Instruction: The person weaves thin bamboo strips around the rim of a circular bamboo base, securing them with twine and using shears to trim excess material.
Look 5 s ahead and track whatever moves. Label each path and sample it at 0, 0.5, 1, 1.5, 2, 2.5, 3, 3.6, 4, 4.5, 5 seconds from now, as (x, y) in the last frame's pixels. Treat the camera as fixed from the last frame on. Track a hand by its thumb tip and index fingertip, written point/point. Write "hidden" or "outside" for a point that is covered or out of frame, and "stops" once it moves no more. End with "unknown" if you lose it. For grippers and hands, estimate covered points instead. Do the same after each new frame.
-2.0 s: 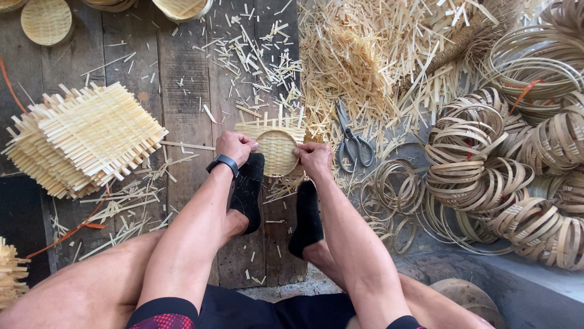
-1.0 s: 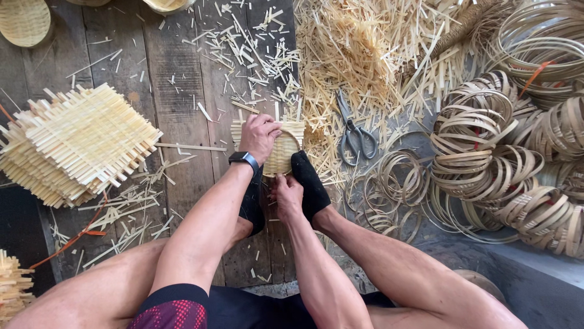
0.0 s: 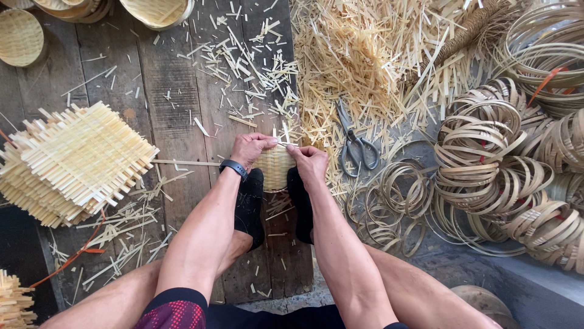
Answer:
metal shears: (352, 139) (352, 139) (349, 143) (345, 169) (323, 166) (329, 163) (326, 161) (327, 159) (323, 159) (332, 154) (328, 153)
round wooden mold with knob: hidden (288, 148) (278, 162) (285, 156) (284, 161) stops
woven bamboo mat: (276, 164) (291, 146) (269, 160) (280, 152) (280, 156) (284, 157) (285, 157) (286, 158) (283, 160) stops
thin bamboo ring: (276, 166) (289, 146) (274, 162) (281, 158) stops
left hand: (275, 142)/(275, 140) (279, 154)/(279, 155) (282, 178)/(271, 154) (273, 170)/(285, 148) (288, 171)/(283, 153) (287, 171)/(291, 159) (295, 171)/(285, 154) (286, 175)/(290, 156) (288, 173)/(290, 156) (287, 176)/(289, 156) (287, 172)/(294, 156)
right hand: (289, 147)/(294, 152) (406, 141)/(423, 142) (351, 171)/(366, 156) (342, 182)/(358, 181) (342, 171)/(349, 170) (338, 166)/(351, 162) (334, 170)/(348, 161) (343, 162)/(351, 158) (340, 161)/(348, 156) (343, 160)/(355, 156) (338, 165)/(353, 159)

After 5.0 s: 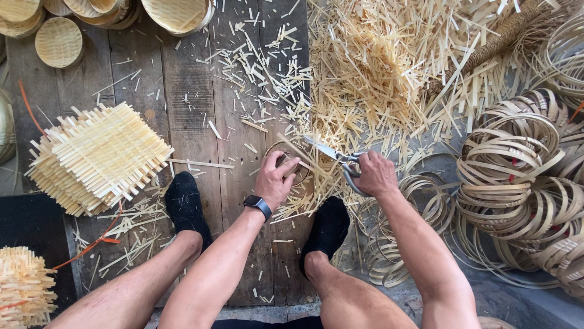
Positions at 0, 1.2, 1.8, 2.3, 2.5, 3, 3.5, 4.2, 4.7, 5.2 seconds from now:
metal shears: (340, 158) (370, 141) stops
round wooden mold with knob: (287, 164) (298, 174) (296, 170) (308, 171) (306, 171) (324, 175) (292, 175) (284, 166) hidden hidden
woven bamboo mat: (288, 162) (298, 174) (296, 169) (304, 160) (302, 161) (217, 30) outside stops
thin bamboo ring: (287, 164) (297, 173) (296, 169) (304, 160) (302, 161) (217, 30) outside stops
woven bamboo mat: (111, 151) (111, 151) (111, 151) (111, 151) (111, 151) (111, 151) (111, 151) (109, 149) (275, 167) (278, 163)
left hand: (292, 176)/(300, 160) (286, 165)/(281, 160) (281, 173)/(283, 171) (297, 171)/(294, 160) (295, 161)/(299, 157) (178, 51)/(194, 54) (279, 166)/(281, 167) (139, 156)/(139, 166) (286, 195)/(286, 187) (260, 166)/(256, 160)
right hand: (348, 172)/(366, 166) (315, 162)/(316, 164) (313, 177)/(317, 180) (308, 172)/(313, 171) (305, 174)/(312, 177) (338, 170)/(330, 174) (312, 164)/(303, 168) (306, 176)/(302, 183) (311, 165)/(305, 164) (302, 166)/(307, 163)

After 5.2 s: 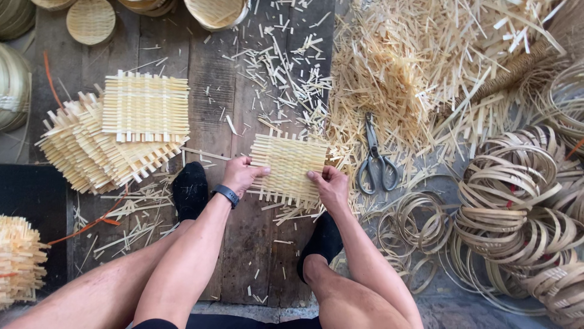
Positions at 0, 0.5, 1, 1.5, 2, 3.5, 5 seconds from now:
thin bamboo ring: hidden (435, 219) (411, 182) (338, 161) (318, 223) (306, 172) (288, 168)
left hand: (267, 169)/(264, 163) (254, 156)/(237, 144) (306, 169)/(308, 165) (330, 180)/(332, 182) (313, 151)/(310, 191) (292, 165)/(284, 176) (267, 160)/(264, 157)
right hand: (309, 174)/(313, 172) (418, 215)/(432, 216) (420, 217)/(417, 214) (337, 193)/(352, 180) (321, 189)/(322, 184) (322, 168)/(331, 189) (314, 168)/(316, 165)

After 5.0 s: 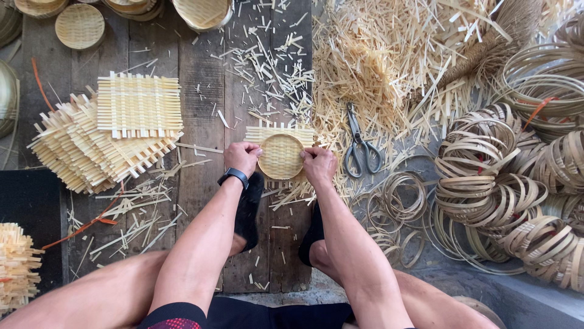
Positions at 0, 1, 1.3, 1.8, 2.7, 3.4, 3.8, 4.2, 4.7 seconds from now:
metal shears: (358, 142) (358, 142) (358, 142) (358, 142) (358, 142) (345, 152) (347, 175) (327, 161) (323, 158)
round wooden mold with knob: hidden hidden hidden hidden (295, 139) (273, 164) (284, 153) (297, 155) (294, 154)
woven bamboo mat: (280, 153) (281, 156) (290, 156) (288, 154) (297, 136) (269, 162) (279, 148) (293, 149) (291, 149)
thin bamboo ring: (281, 156) (282, 160) (287, 161) (285, 157) (295, 138) (270, 166) (281, 153) (295, 155) (293, 153)
left hand: (260, 151)/(257, 148) (260, 154)/(259, 151) (291, 138)/(293, 132) (290, 133)/(285, 138) (288, 144)/(290, 136) (277, 172)/(269, 148) (284, 162)/(291, 139) (291, 167)/(300, 147) (302, 166)/(298, 145)
right hand: (305, 154)/(306, 152) (302, 153)/(306, 155) (284, 175)/(280, 189) (292, 167)/(287, 178) (380, 138)/(394, 136) (342, 170)/(356, 164) (340, 183)/(346, 179) (327, 174)/(344, 162) (333, 168)/(345, 163)

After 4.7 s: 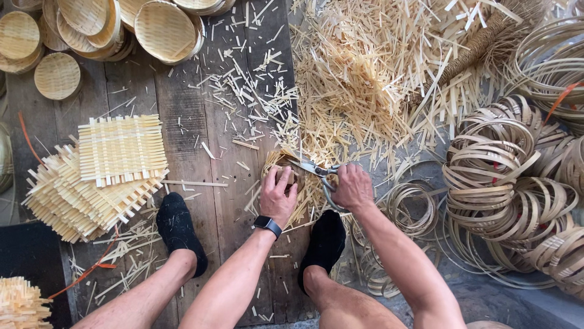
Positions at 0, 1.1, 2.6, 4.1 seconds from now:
metal shears: (321, 173) (325, 175) (316, 173) (351, 152)
woven bamboo mat: (282, 170) (280, 173) (283, 175) (288, 183)
left hand: (295, 187)/(288, 166) (289, 189)/(287, 168) (288, 192)/(284, 169) (272, 177)/(266, 169)
right hand: (332, 183)/(346, 177) (338, 181)/(351, 176) (334, 184)/(343, 173) (314, 178)/(319, 171)

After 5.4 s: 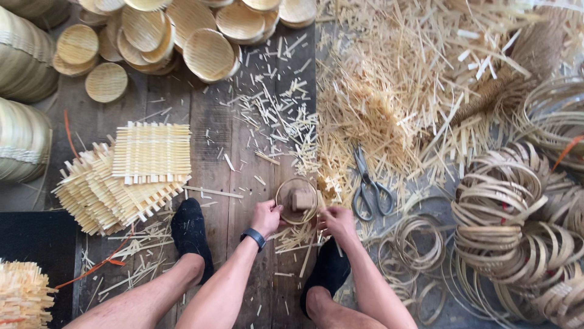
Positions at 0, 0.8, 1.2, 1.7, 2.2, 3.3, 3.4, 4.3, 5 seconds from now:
round wooden mold with knob: (298, 200) (307, 210) (324, 203) (292, 210) (289, 201) hidden hidden hidden hidden
woven bamboo mat: (298, 200) (293, 207) (231, 45) (216, 48) stops
thin bamboo ring: (297, 200) (293, 207) (231, 45) (216, 48) stops
woven bamboo mat: (151, 152) (151, 152) (151, 152) (151, 152) (151, 152) (293, 192) (287, 200) (214, 152) (214, 152)
woven bamboo mat: hidden hidden hidden hidden (127, 184) (310, 166) (314, 168) (296, 192) (295, 190)
left hand: (284, 203)/(285, 208) (283, 188)/(283, 189) (207, 90)/(219, 90) (281, 196)/(282, 195) (132, 166)/(114, 171) (263, 207)/(265, 197) (249, 203)/(250, 194) (273, 196)/(269, 190) (261, 183)/(252, 175)
right hand: (325, 207)/(326, 210) (315, 209)/(311, 213) (335, 204)/(326, 210) (307, 200)/(299, 199) (305, 211)/(303, 216) (322, 197)/(318, 197) (327, 195)/(324, 198) (316, 197)/(316, 197) (422, 253)/(425, 250)

